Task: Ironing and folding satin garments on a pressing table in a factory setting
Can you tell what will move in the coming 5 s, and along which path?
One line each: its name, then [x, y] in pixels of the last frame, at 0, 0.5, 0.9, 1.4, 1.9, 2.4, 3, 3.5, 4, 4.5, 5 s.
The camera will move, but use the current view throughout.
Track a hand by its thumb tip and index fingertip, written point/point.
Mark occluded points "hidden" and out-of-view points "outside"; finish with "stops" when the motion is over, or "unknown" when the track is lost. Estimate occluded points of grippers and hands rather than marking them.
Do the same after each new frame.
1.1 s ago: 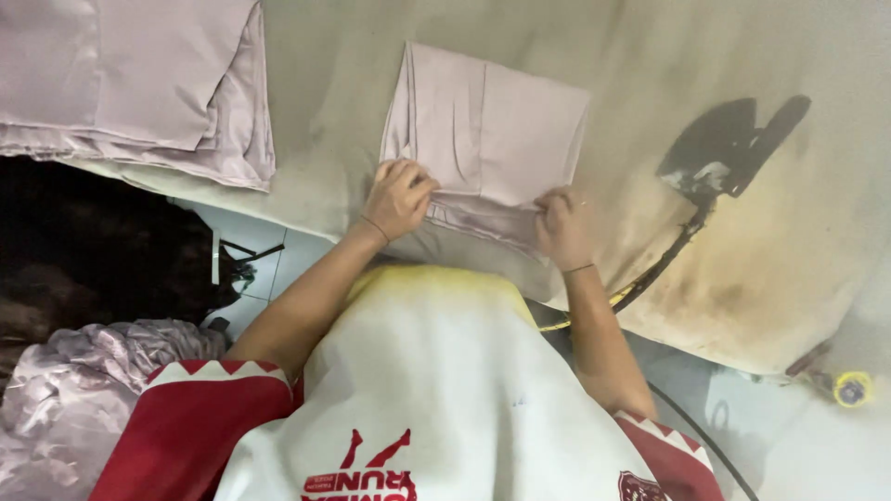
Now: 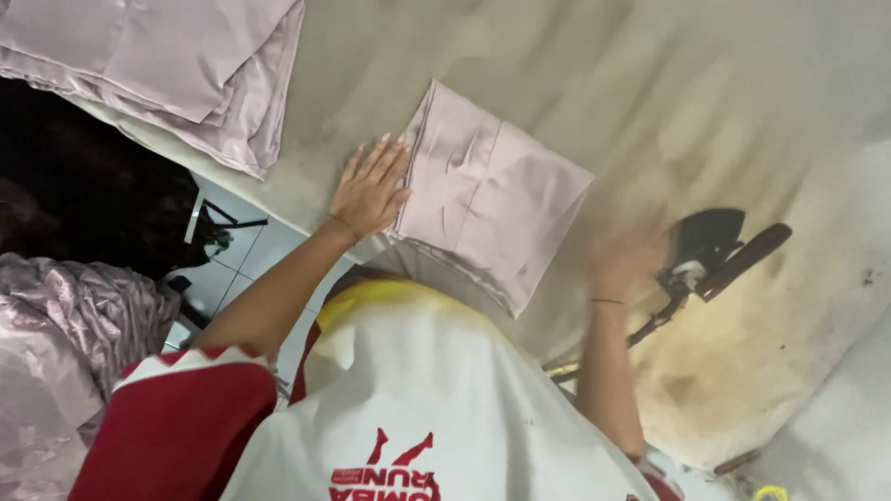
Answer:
black steam iron: [717, 253] [717, 253] [717, 253] [717, 253] [709, 244] [626, 227] [468, 143] [456, 195] [611, 292] [646, 313] [646, 313]
left hand: [415, 192]/[417, 152] [453, 141]/[457, 104] [459, 103]/[459, 96] [439, 71]/[445, 61] [431, 164]/[435, 122] [380, 192]/[373, 168] [254, 213]/[248, 193] [274, 207]/[272, 188] [374, 213]/[355, 191] [415, 211]/[384, 185] [409, 202]/[402, 166]
right hand: [607, 222]/[652, 207] [517, 186]/[535, 150] [573, 159]/[577, 154] [601, 163]/[612, 154] [744, 216]/[803, 241] [652, 212]/[656, 227] [480, 127]/[486, 138] [456, 178]/[501, 147] [628, 280]/[664, 277] [514, 264]/[554, 276] [508, 252]/[516, 257]

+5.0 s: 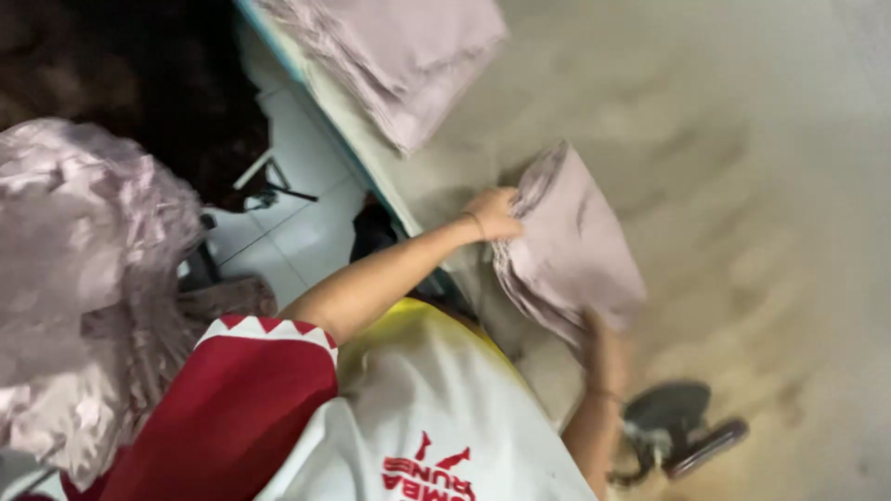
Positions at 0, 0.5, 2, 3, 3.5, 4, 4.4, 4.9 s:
folded pink satin garment: [571, 248] [482, 27] [382, 5] stops
pink satin elastic-waist trousers: hidden hidden outside [700, 208] [676, 214] [636, 252] [667, 253] [685, 245]
left hand: [523, 230]/[522, 199] outside outside outside outside [627, 180]/[629, 170] [779, 169]/[788, 155] [755, 237]/[767, 238]
right hand: [596, 307]/[593, 315] [512, 75]/[526, 69] outside [581, 223]/[573, 235] [494, 245]/[496, 257] [580, 417]/[574, 426] [617, 417]/[618, 397] [785, 349]/[803, 336]

